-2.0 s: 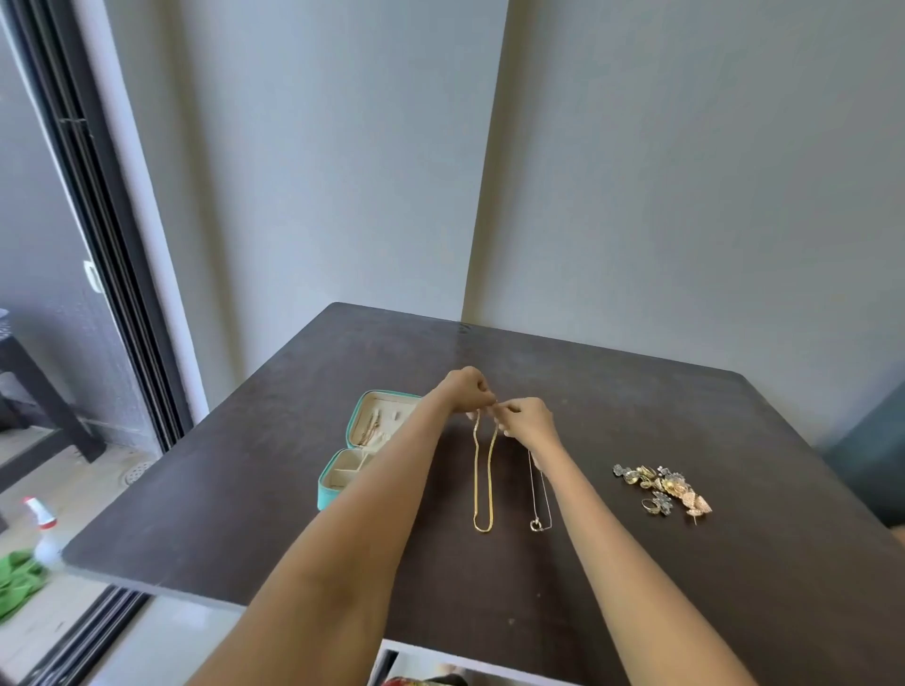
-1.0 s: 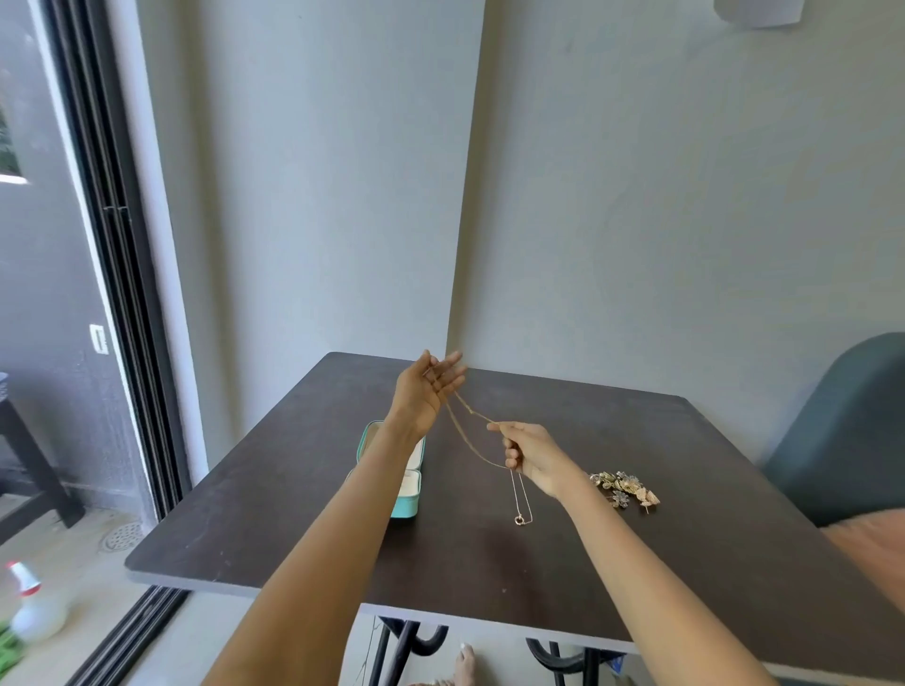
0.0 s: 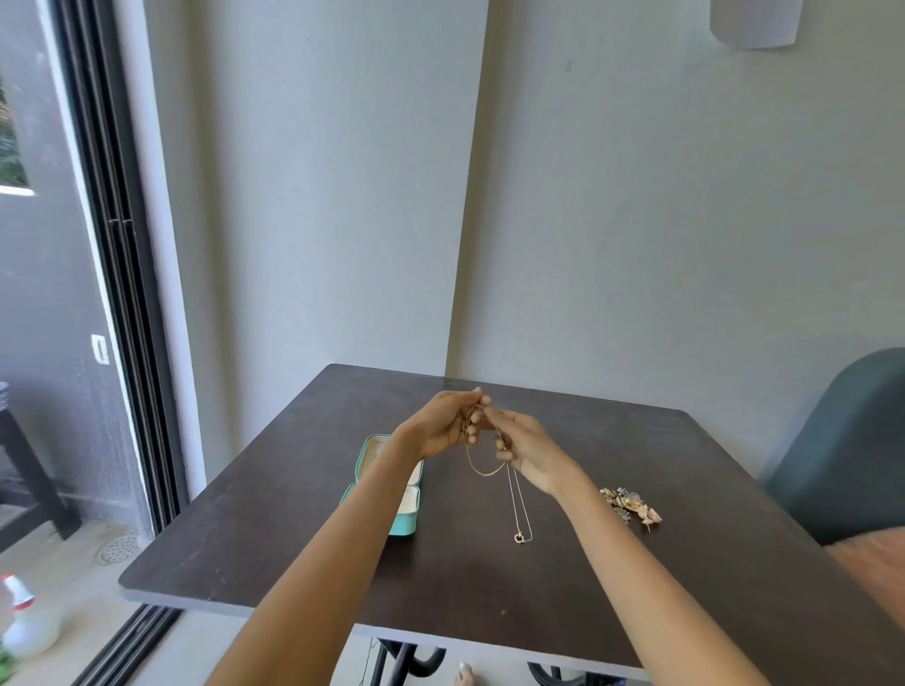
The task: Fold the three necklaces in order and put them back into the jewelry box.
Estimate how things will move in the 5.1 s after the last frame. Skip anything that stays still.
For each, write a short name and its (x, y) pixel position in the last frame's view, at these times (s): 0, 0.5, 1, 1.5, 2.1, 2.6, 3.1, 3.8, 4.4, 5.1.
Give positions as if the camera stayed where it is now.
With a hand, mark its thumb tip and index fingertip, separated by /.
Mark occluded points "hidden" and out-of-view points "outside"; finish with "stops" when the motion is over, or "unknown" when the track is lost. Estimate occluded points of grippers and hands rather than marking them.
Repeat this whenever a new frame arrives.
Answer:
thick gold chain necklace: (482, 463) (479, 435) (472, 437) (470, 454) (478, 447) (468, 452) (480, 445) (497, 434) (486, 430) (455, 442)
left hand: (481, 392)/(489, 407) (466, 384)/(469, 398) (467, 394)/(476, 395) (464, 411)/(475, 419) (479, 423)/(480, 427) (482, 428)/(494, 443) (497, 425)/(486, 441) (484, 424)/(484, 413) (476, 442)/(476, 420) (379, 434)/(376, 423)
right hand: (482, 411)/(472, 419) (487, 433)/(485, 433) (480, 438)/(477, 438) (478, 454)/(477, 439) (483, 438)/(492, 432) (480, 449)/(469, 452) (471, 455)/(478, 447) (509, 429)/(518, 426) (491, 423)/(500, 411) (460, 428)/(465, 416)

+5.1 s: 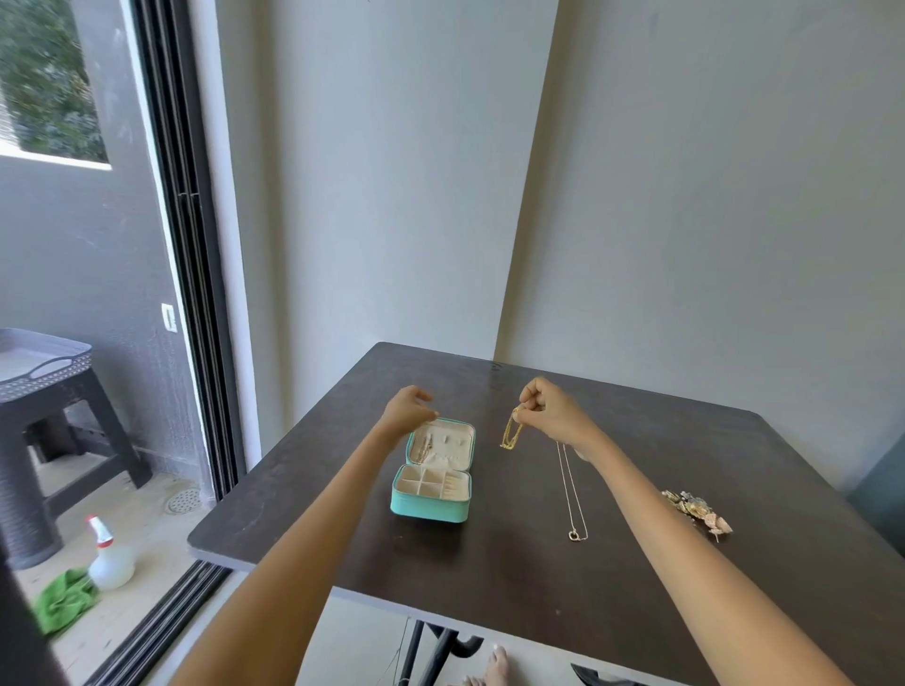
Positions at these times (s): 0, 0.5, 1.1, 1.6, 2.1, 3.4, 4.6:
thick gold chain necklace: (511, 431) (508, 433) (489, 439) (501, 477) (498, 477) (503, 469) (505, 469)
turquoise jewelry box: (434, 472) (435, 475) (439, 494) (494, 524) (488, 515) stops
left hand: (431, 418)/(427, 405) (416, 446)/(415, 447) (437, 448)/(430, 454) (476, 462)/(475, 464) stops
right hand: (516, 417)/(522, 406) (506, 418)/(511, 405) (492, 422)/(495, 413) (502, 460)/(499, 449) (503, 457)/(499, 448) (523, 450)/(519, 451) (522, 447)/(519, 449)

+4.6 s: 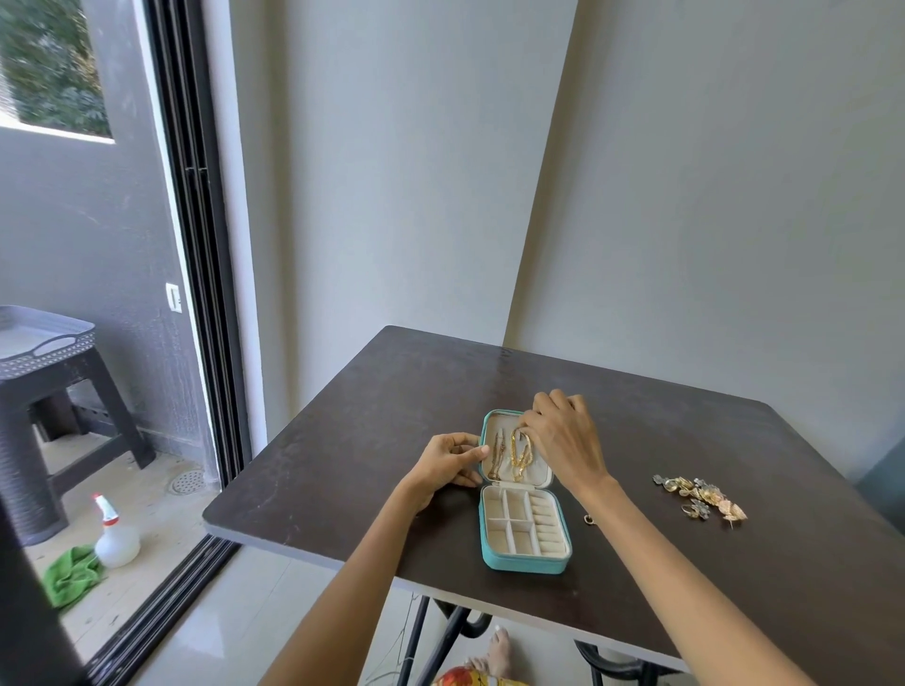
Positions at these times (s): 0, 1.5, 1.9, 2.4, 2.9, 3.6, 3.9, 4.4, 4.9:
left hand: (488, 448)/(490, 446) (485, 447)/(488, 445) (487, 447)/(491, 444) (493, 442)/(498, 438) (492, 441)/(499, 437) (494, 441)/(499, 438) (493, 442)/(495, 437) (480, 442)/(472, 438) (462, 434)/(466, 447)
right hand: (537, 431)/(534, 432) (539, 477)/(533, 452) (537, 482)/(529, 462) (547, 484)/(526, 451) (548, 483)/(527, 457) (548, 474)/(530, 463) (554, 474)/(551, 455) (554, 467)/(549, 453) (543, 466)/(540, 447)

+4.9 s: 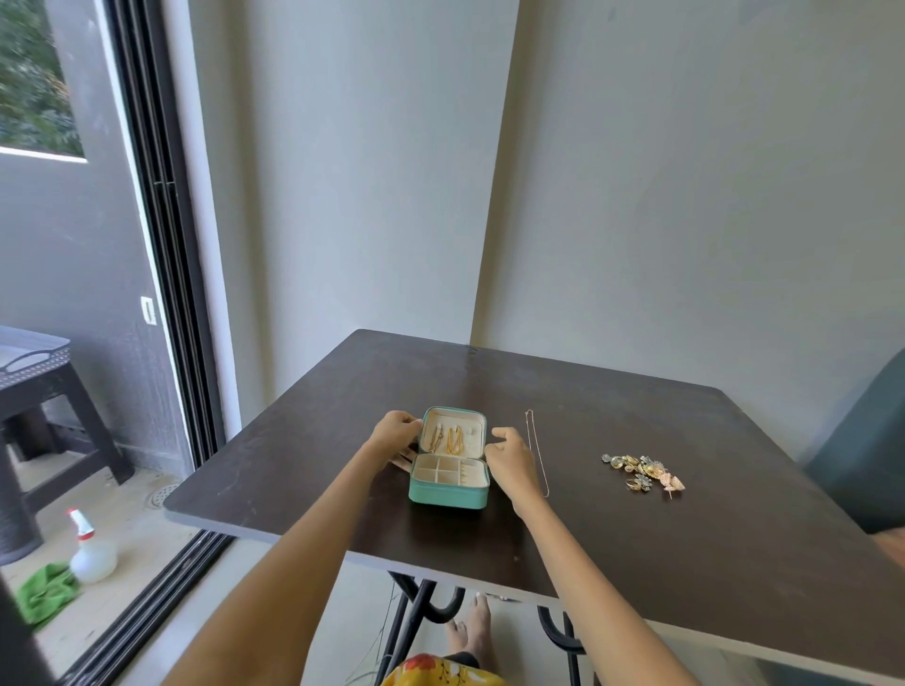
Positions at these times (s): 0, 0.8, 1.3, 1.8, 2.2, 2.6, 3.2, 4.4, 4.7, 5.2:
thin necklace with ring pendant: (537, 453) (537, 453) (544, 442) (555, 437) (547, 456) (509, 463) (533, 448) (541, 420) (526, 423) (526, 428)
left hand: (419, 423)/(423, 435) (516, 398)/(517, 393) (532, 416)/(524, 403) (555, 401)/(557, 412) (546, 387)/(545, 399) (523, 348)/(516, 368) (523, 372)/(537, 391) (522, 386)/(529, 407) (521, 387)/(533, 403) (525, 382)/(531, 422)
right hand: (493, 448)/(493, 431) (559, 432)/(545, 427) (558, 430)/(546, 424) (556, 426)/(550, 426) (584, 391)/(574, 395) (561, 396)/(556, 408) (523, 385)/(524, 400) (531, 410)/(526, 406) (530, 428)/(532, 418) (536, 418)/(541, 416)

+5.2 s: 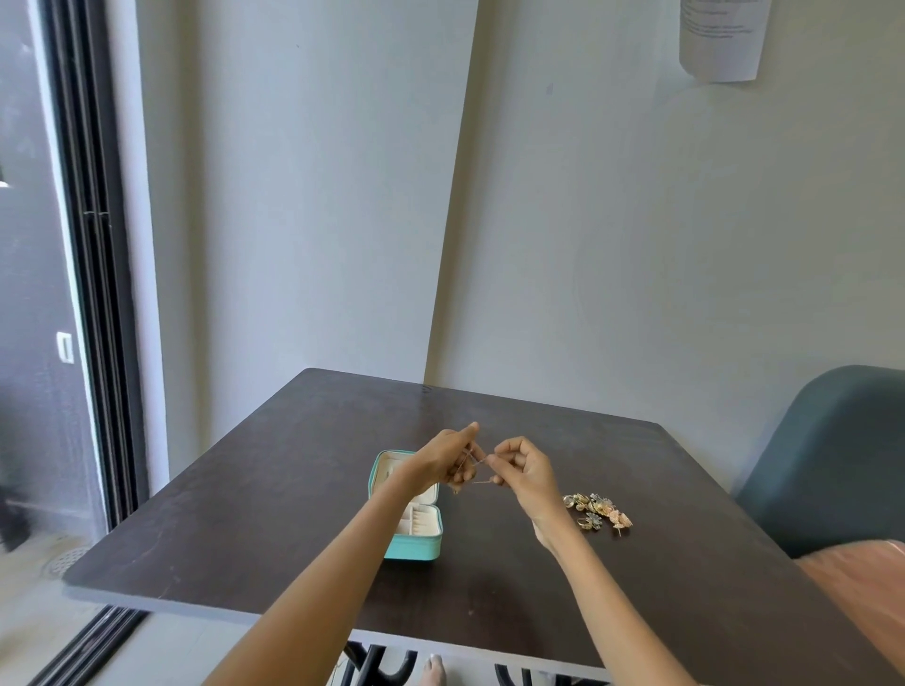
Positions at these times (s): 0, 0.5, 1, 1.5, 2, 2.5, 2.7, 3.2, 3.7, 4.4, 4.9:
thin necklace with ring pendant: (477, 475) (486, 475) (485, 471) (500, 456) (490, 461) (481, 465) (483, 467) (471, 466) (459, 468) (458, 471) (441, 471)
left hand: (477, 423)/(483, 463) (483, 424)/(491, 460) (496, 436)/(488, 460) (485, 443)/(488, 441) (493, 441)/(497, 428) (482, 441)/(495, 432) (475, 440)/(487, 428) (466, 440)/(473, 429) (458, 442)/(464, 431) (457, 445)/(461, 432) (382, 455)/(379, 444)
right hand: (488, 459)/(493, 457) (476, 480)/(468, 470) (485, 464)/(479, 471) (515, 464)/(513, 466) (502, 472)/(501, 468) (487, 453)/(487, 457) (486, 456)/(485, 458) (473, 448)/(472, 445) (460, 455)/(462, 450) (463, 443)/(462, 446) (441, 444)/(442, 448)

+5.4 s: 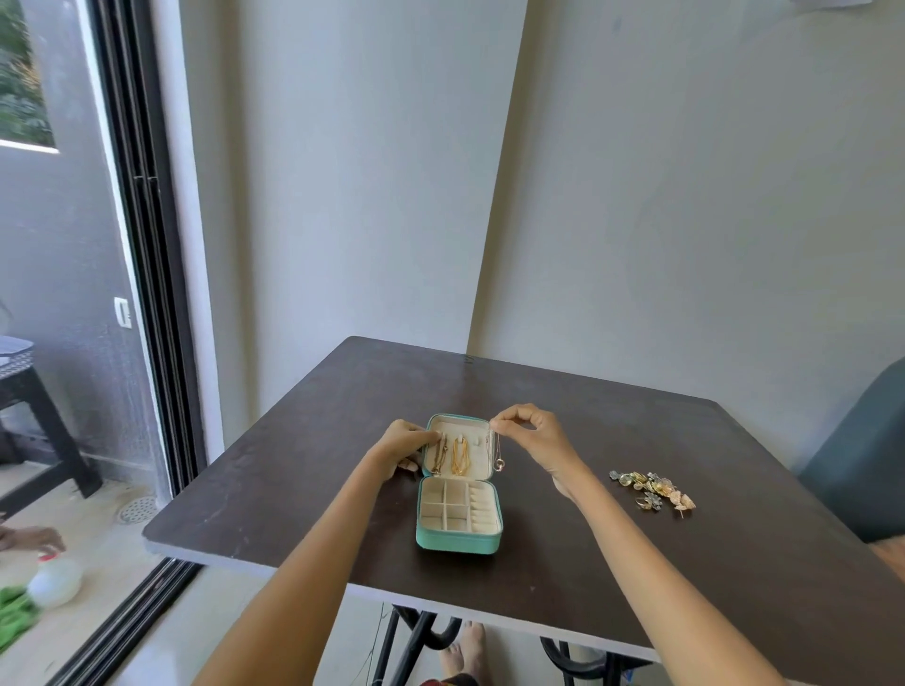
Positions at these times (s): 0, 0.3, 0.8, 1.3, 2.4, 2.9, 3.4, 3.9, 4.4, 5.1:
thin necklace with ring pendant: (498, 451) (481, 458) (476, 460) (474, 458) (478, 459) (478, 462) (478, 461) (480, 464) (492, 463) (517, 448)
turquoise jewelry box: (460, 484) (462, 488) (465, 493) (464, 493) (465, 495) (465, 495) (465, 496) (466, 496) (471, 494) (501, 478)
left hand: (439, 437)/(436, 448) (435, 432)/(439, 441) (435, 435)/(441, 437) (435, 437)/(441, 436) (435, 439)/(442, 436) (434, 440)/(440, 435) (435, 440)/(442, 435) (436, 441)/(443, 436) (449, 438)/(455, 434) (476, 426)/(480, 423)
right hand: (492, 424)/(492, 428) (484, 442)/(485, 445) (477, 435)/(477, 440) (480, 420)/(480, 430) (490, 440)/(500, 445) (488, 427)/(490, 433) (483, 440)/(483, 438) (470, 438)/(482, 439) (500, 437)/(498, 437) (543, 473)/(521, 467)

